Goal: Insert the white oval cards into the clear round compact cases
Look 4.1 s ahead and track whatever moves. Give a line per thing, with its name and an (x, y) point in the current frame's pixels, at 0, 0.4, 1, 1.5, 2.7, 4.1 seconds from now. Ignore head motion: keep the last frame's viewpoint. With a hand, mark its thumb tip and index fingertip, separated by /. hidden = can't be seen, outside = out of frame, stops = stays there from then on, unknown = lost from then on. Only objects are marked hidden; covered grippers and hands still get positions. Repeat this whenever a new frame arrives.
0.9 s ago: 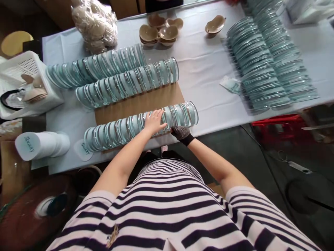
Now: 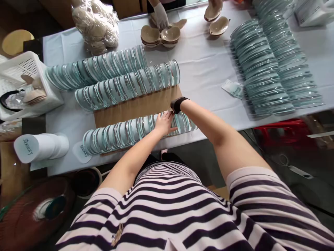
left hand: (177, 127)/(175, 113) (177, 128)/(175, 114) (185, 127)/(182, 110) (188, 127)/(185, 112) (101, 152)/(91, 145) (7, 159)/(29, 148)

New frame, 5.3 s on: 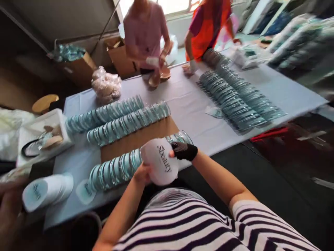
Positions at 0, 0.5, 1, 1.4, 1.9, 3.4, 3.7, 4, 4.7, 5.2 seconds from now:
stack of white oval cards: (159, 162) (168, 142) (163, 143) (180, 123) (179, 125) (170, 128) stops
white oval card: hidden hidden (173, 137) (200, 155) (189, 144) hidden hidden hidden hidden hidden
left hand: (154, 166)/(156, 157) (165, 147)/(165, 141) (164, 143)/(161, 139) (177, 126)/(177, 123) (178, 128)/(177, 125) (169, 130)/(166, 127) stops
right hand: (168, 157)/(165, 157) (179, 138)/(174, 136) (180, 142)/(178, 140) (207, 159)/(206, 159) (192, 147)/(192, 148) (184, 153)/(185, 153) (184, 152)/(185, 151) (182, 152)/(184, 152) (182, 154)/(181, 155) (178, 150)/(177, 151)

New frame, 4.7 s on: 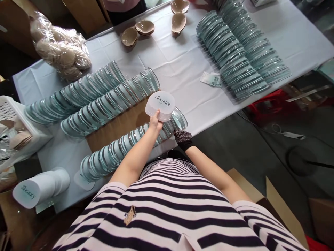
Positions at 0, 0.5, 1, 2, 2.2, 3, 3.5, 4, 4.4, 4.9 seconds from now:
stack of white oval cards: (160, 105) (162, 106) (158, 114) (151, 112) (151, 113) (151, 112) (144, 123) (140, 117) stops
white oval card: hidden hidden (165, 109) (166, 132) hidden hidden hidden hidden hidden hidden
white oval card: hidden hidden hidden hidden hidden hidden (149, 120) (161, 145) (157, 137) hidden
left hand: (160, 110)/(156, 106) (162, 109)/(158, 105) (160, 117)/(157, 113) (149, 116)/(148, 112) (149, 116)/(148, 113) (150, 116)/(148, 112) (146, 126)/(144, 123) (138, 120)/(136, 116) stops
right hand: (177, 133)/(175, 134) (171, 130)/(171, 131) (168, 116)/(174, 104) (168, 135)/(171, 134) (167, 135)/(168, 135) (158, 136)/(160, 137) (155, 126)/(158, 117) (165, 151)/(167, 148) (160, 141)/(162, 140) (153, 145)/(153, 144)

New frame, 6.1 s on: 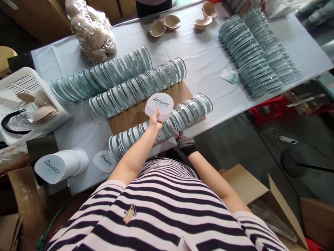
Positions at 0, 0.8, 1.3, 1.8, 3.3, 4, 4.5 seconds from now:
stack of white oval cards: (159, 106) (161, 107) (159, 107) (157, 117) (149, 115) (146, 119) (140, 114)
white oval card: hidden hidden hidden hidden hidden (150, 115) (162, 149)
left hand: (159, 110)/(156, 107) (161, 109)/(158, 107) (159, 111)/(156, 108) (161, 118)/(157, 114) (148, 117)/(146, 114) (149, 122)/(146, 117) (139, 117)/(137, 114)
right hand: (178, 138)/(180, 137) (173, 130)/(169, 129) (170, 135)/(171, 138) (168, 117)/(168, 111) (165, 135)/(166, 135) (155, 120)/(157, 112) (166, 155)/(166, 152)

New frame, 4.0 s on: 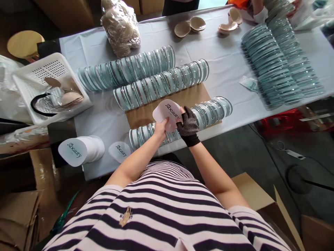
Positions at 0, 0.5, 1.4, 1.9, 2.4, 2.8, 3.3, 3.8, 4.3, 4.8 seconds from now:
stack of white oval cards: (166, 115) (160, 109) (161, 110) (154, 115) (150, 113) (150, 114) (150, 113) (149, 120) (145, 116) (145, 116)
white oval card: (172, 112) (177, 146) hidden hidden hidden hidden hidden hidden hidden hidden
white oval card: hidden hidden hidden (173, 117) (164, 137) hidden hidden hidden hidden hidden
white oval card: hidden hidden hidden hidden hidden hidden hidden (156, 117) (154, 141) hidden
left hand: (169, 118)/(167, 113) (159, 112)/(156, 109) (161, 113)/(157, 109) (157, 117)/(154, 114) (149, 116)/(147, 112) (149, 116)/(147, 112) (150, 116)/(147, 113) (152, 121)/(149, 118) (145, 118)/(142, 113) (144, 117)/(141, 113)
right hand: (176, 117)/(178, 109) (182, 152)/(181, 150) (175, 130)/(173, 131) (177, 126)/(178, 123) (167, 143)/(169, 142) (163, 141)/(164, 141) (159, 141)/(162, 144) (162, 125)/(162, 120) (158, 151)/(159, 147) (155, 144)/(156, 143)

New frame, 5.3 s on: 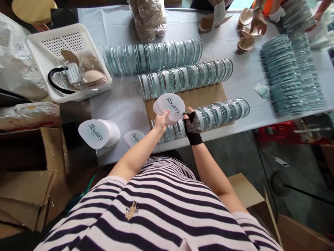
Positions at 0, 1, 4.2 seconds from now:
row of clear round compact cases: (201, 119) (201, 119) (250, 51)
stack of white oval cards: (169, 108) (156, 108) hidden
left hand: (170, 110)/(166, 107) (156, 108)/(153, 105) unknown

